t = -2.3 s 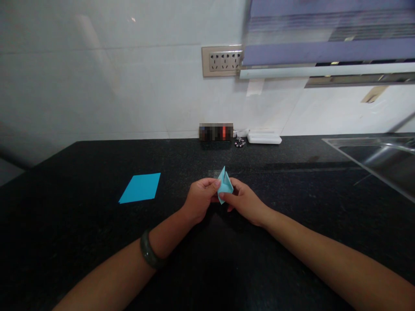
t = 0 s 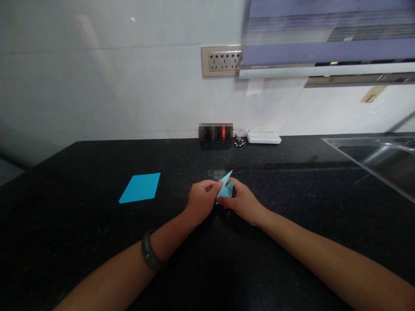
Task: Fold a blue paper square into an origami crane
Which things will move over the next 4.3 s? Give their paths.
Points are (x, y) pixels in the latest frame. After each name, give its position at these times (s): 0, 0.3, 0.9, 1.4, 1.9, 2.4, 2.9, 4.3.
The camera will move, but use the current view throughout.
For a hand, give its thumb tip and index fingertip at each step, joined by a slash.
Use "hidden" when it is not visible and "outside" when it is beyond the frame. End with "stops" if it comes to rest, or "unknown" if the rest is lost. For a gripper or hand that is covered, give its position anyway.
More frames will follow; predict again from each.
light blue folded origami paper: (226, 187) (225, 187) (229, 186) (225, 185) (222, 192) (219, 193) (218, 193) (220, 196)
left hand: (223, 184)/(224, 189) (221, 184)/(222, 188) (222, 183)/(227, 187) (221, 188)/(223, 182) (219, 182)/(220, 180) (214, 180)/(218, 178) (213, 178)/(219, 181) (221, 183)/(219, 182)
right hand: (220, 200)/(220, 188) (218, 201)/(218, 190) (234, 178)/(231, 178) (231, 184)/(229, 180) (226, 186)/(224, 190) (224, 187)/(223, 192) (224, 188)/(225, 196) (224, 190)/(226, 197)

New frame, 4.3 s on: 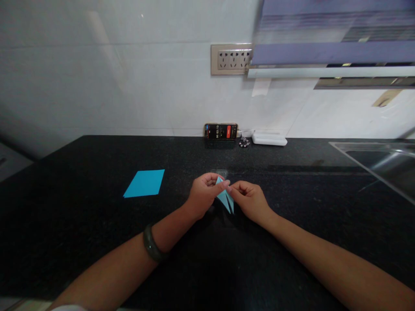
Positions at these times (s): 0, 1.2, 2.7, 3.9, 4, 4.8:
light blue folded origami paper: (225, 195) (221, 190) (226, 188) (227, 186) (226, 187) (229, 190)
left hand: (227, 182)/(225, 181) (219, 177)/(219, 183) (230, 187)/(230, 188) (230, 189)/(230, 189) (231, 191)/(230, 191) (230, 192)/(236, 187)
right hand: (229, 189)/(231, 197) (226, 192)/(227, 201) (233, 186)/(230, 183) (234, 186)/(230, 186) (235, 187)/(231, 186) (238, 187)/(236, 186)

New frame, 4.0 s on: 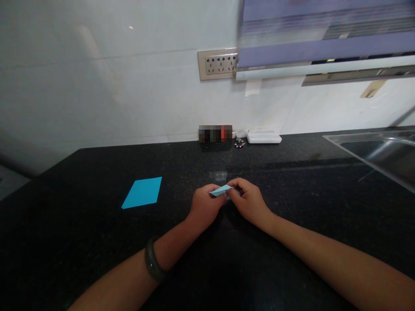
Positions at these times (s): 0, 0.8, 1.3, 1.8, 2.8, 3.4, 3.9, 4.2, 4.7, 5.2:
left hand: (227, 194)/(226, 194) (226, 195)/(231, 190) (226, 194)/(230, 192) (226, 190)/(227, 191) (222, 186)/(223, 188) (221, 186)/(221, 186) (226, 190)/(226, 192) stops

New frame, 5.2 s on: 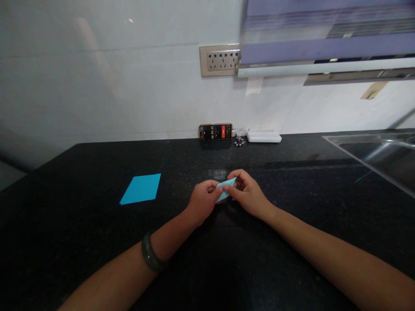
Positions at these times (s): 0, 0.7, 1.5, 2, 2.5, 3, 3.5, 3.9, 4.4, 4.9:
light blue folded origami paper: (225, 188) (224, 188) (225, 191) (226, 190) (223, 192) (220, 194) (218, 195) (217, 195) (215, 195) (220, 191)
left hand: (225, 186)/(225, 190) (224, 188)/(224, 190) (225, 189)/(226, 192) (225, 189)/(225, 192) (223, 190)/(223, 192) (223, 186)/(221, 182) (224, 186)/(226, 188) (221, 183)/(220, 191) (208, 171)/(217, 182) (222, 183)/(221, 189)
right hand: (226, 187)/(228, 179) (228, 186)/(228, 183) (229, 184)/(229, 188) (237, 172)/(230, 184) (227, 190)/(225, 192) (222, 194)/(228, 202) (220, 194)/(220, 203) (219, 196)/(222, 206) (219, 197)/(222, 208) (218, 198)/(220, 203)

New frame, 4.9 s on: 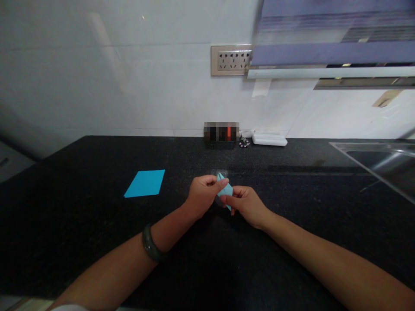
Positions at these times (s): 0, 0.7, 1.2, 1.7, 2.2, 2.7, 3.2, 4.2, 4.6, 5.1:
light blue folded origami paper: (225, 190) (228, 179) (228, 182) (230, 183) (229, 196) (224, 185) (222, 188) stops
left hand: (227, 183)/(226, 188) (228, 184)/(228, 186) (227, 183)/(225, 188) (226, 183)/(225, 189) (230, 194)/(228, 198) (225, 185)/(225, 187) (225, 189)/(225, 189) (225, 187)/(227, 190) stops
right hand: (222, 197)/(224, 202) (231, 186)/(231, 190) (227, 190)/(229, 196) (228, 188)/(230, 197) (230, 189)/(230, 193) (233, 188)/(230, 181) (228, 198)/(223, 197) (230, 194)/(226, 197) (229, 193)/(228, 196) (229, 192)/(230, 195)

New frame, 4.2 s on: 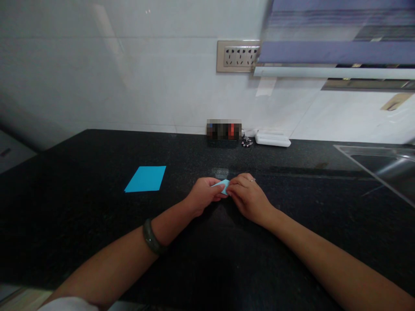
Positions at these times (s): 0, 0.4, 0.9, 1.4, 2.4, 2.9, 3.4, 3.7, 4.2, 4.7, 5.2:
light blue folded origami paper: (224, 187) (224, 188) (225, 188) (226, 184) (230, 185) (230, 184) (230, 185) (231, 181) (230, 189) (230, 191) (230, 193)
left hand: (228, 186)/(228, 188) (228, 188)/(228, 190) (229, 188)/(229, 191) (228, 189)/(228, 185) (231, 191)/(231, 187) (230, 191)/(230, 184) (225, 187)/(225, 173) (228, 183)/(227, 173) (229, 187)/(229, 187) stops
right hand: (232, 193)/(228, 195) (231, 192)/(229, 194) (231, 191)/(231, 194) (235, 183)/(236, 172) (232, 191)/(232, 180) (235, 191)/(230, 178) (238, 193)/(231, 179) (237, 186)/(231, 184) (235, 186)/(231, 185) (237, 189)/(232, 189) (238, 190)/(232, 189)

